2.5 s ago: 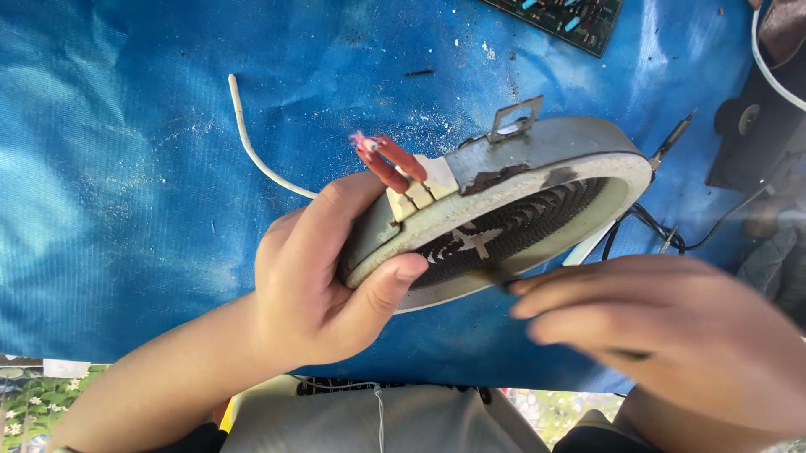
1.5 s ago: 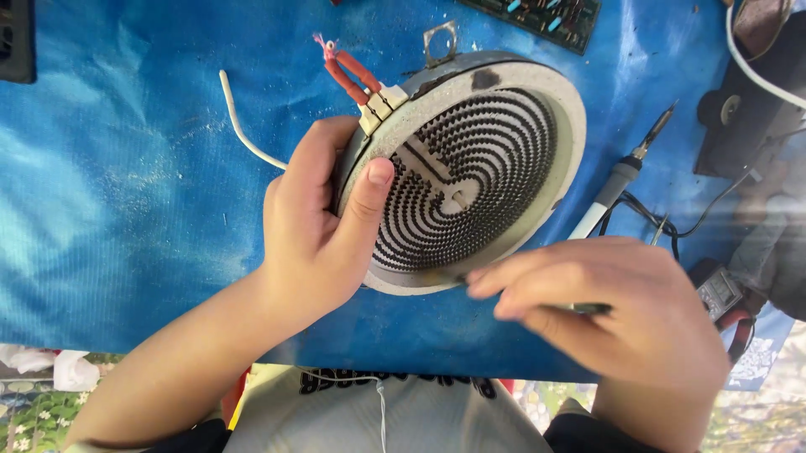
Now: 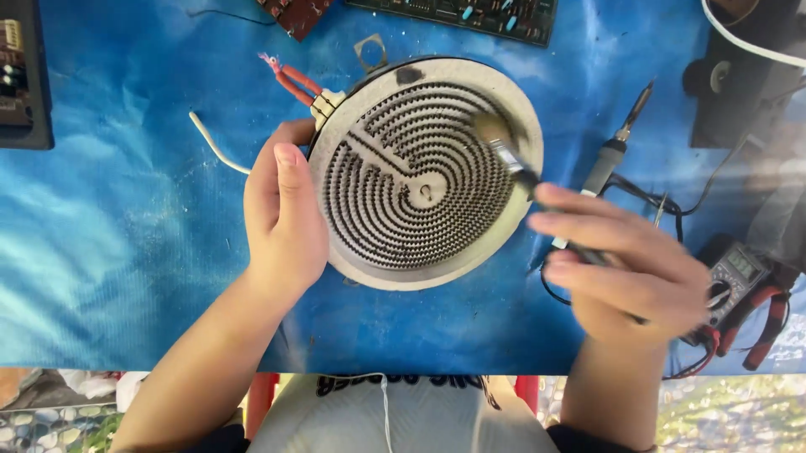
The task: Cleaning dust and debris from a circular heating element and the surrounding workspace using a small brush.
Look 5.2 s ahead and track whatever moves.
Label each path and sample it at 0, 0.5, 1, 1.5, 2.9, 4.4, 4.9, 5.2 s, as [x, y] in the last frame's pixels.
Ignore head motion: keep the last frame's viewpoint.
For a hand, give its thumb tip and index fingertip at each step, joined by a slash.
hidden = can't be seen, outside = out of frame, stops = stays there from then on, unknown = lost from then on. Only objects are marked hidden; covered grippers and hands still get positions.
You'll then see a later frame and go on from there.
round heating element: [424, 174] [428, 187] [431, 207] [429, 204] [416, 182] stops
small black-handled brush: [548, 204] [455, 268] [534, 264] [390, 343] [448, 320] [513, 260] [508, 288] [557, 282]
left hand: [282, 154]/[338, 127] [275, 197]/[334, 151] [282, 249]/[335, 178] [262, 241]/[340, 168] [272, 163]/[331, 129] [273, 149]/[341, 133] [277, 163]/[335, 131] [284, 166]/[337, 131]
right hand: [553, 280]/[541, 283] [488, 347]/[489, 333] [506, 343]/[517, 327] [405, 423]/[406, 443] [469, 374]/[474, 400] [504, 248]/[509, 266] [532, 289]/[533, 296] [574, 295]/[569, 312]

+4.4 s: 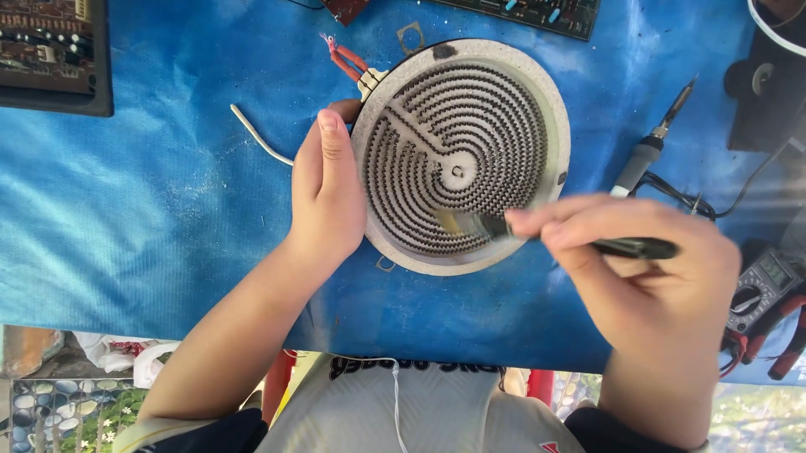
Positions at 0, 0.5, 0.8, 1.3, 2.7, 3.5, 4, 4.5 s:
small black-handled brush: [554, 235] [543, 268] [592, 266] [607, 255] [567, 265] [668, 191] [550, 192] [465, 284]
left hand: [327, 115]/[384, 109] [331, 127]/[380, 106] [337, 130]/[382, 106] [338, 126]/[380, 105] [337, 128]/[384, 102] [340, 127]/[386, 107] [346, 135]/[387, 112] [343, 135]/[387, 111]
right hand: [544, 225]/[550, 240] [568, 269]/[569, 275] [610, 280]/[603, 296] [617, 274]/[617, 284] [600, 278]/[596, 273] [672, 204]/[668, 219] [540, 235]/[518, 250] [477, 342]/[474, 353]

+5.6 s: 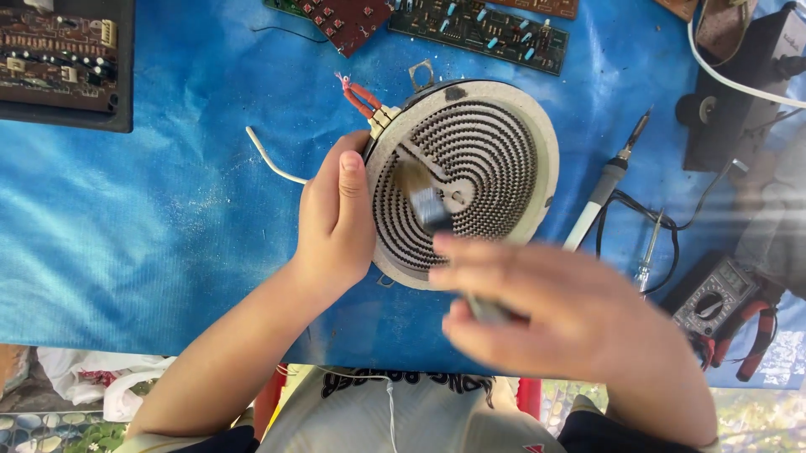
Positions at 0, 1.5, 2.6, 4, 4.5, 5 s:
round heating element: [460, 184] [464, 188] [464, 189] [474, 198] [481, 206] [481, 208]
small black-handled brush: [451, 245] [488, 285] [504, 256] [562, 264] [552, 259] [551, 229]
left hand: [349, 156]/[384, 137] [356, 161]/[393, 149] [356, 159]/[392, 144] [366, 186]/[387, 155] [368, 201]/[391, 166] [370, 208]/[389, 167]
right hand: [454, 317]/[439, 284] [502, 302]/[489, 327] [542, 271]/[530, 276] [574, 303]/[570, 298] [580, 299]/[584, 300] [609, 245]/[620, 238]

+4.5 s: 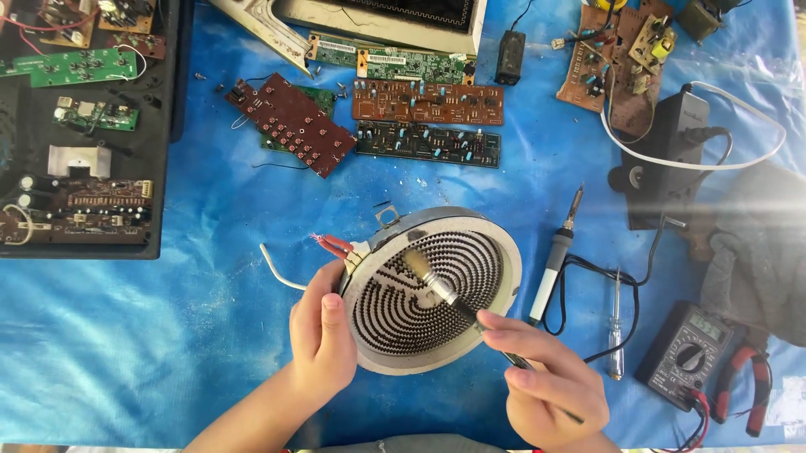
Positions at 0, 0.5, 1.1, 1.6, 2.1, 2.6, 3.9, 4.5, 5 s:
small black-handled brush: [489, 332] [486, 306] [490, 319] [492, 322] [496, 320] [517, 309] [463, 315] [492, 315] [514, 328]
right hand: [519, 366]/[516, 367] [535, 315]/[539, 309] [475, 374]/[457, 390] [476, 373]/[466, 391] [470, 375]/[459, 385] [480, 352]/[474, 354] [437, 345]/[432, 365] [464, 346]/[457, 356] [503, 360]/[491, 369]

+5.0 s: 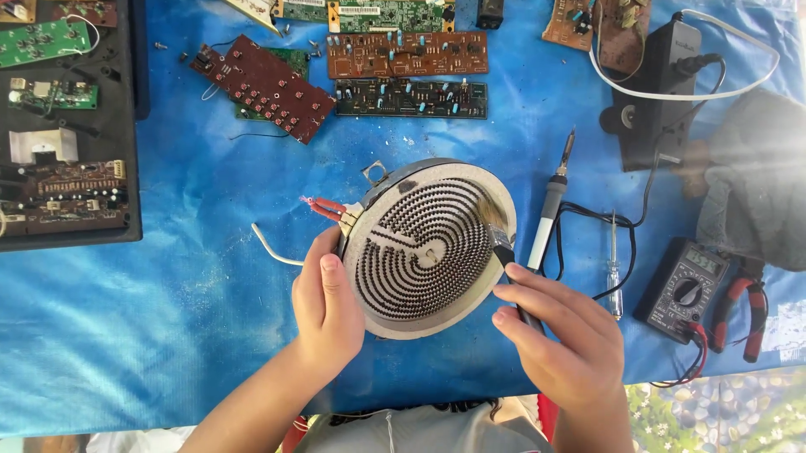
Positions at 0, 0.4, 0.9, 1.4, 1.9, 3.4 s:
round heating element: [428, 248] [431, 248] [428, 247] [427, 247] [426, 236] [359, 278]
small black-handled brush: [513, 274] [428, 283] [523, 278] [488, 324] [537, 289] [597, 321]
left hand: [328, 261]/[350, 225] [329, 266]/[350, 226] [326, 263]/[347, 226] [324, 260]/[341, 226] [327, 235]/[348, 209] [308, 341]/[292, 297]
right hand: [504, 307]/[492, 317] [412, 333]/[417, 343] [509, 296]/[494, 293] [476, 343]/[464, 348] [527, 345]/[518, 348] [620, 360]/[633, 364]

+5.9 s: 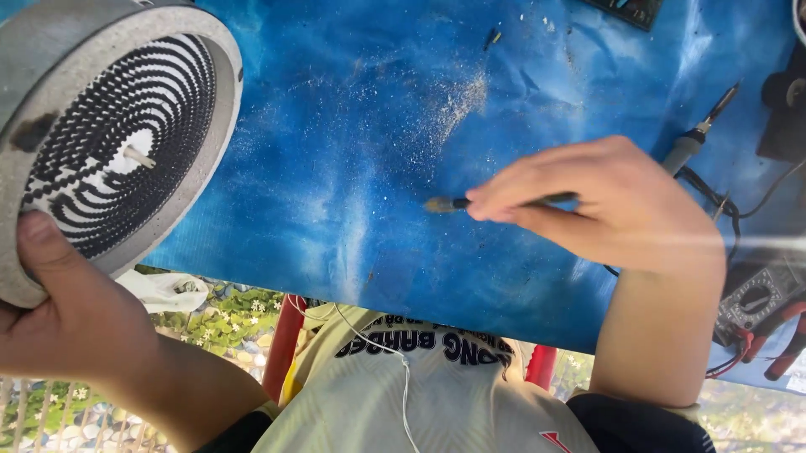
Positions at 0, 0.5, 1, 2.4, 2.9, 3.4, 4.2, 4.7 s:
small black-handled brush: [504, 201] [504, 116] [409, 114] [214, 145] [117, 151] [315, 65] [400, 96] [375, 118]
right hand: [507, 203]/[482, 195] [475, 136]/[462, 126] [402, 111]/[383, 114] [214, 134]/[194, 127] [117, 139]/[81, 127] [308, 35]/[302, 35] [416, 63]/[413, 55] [385, 105]/[375, 91]

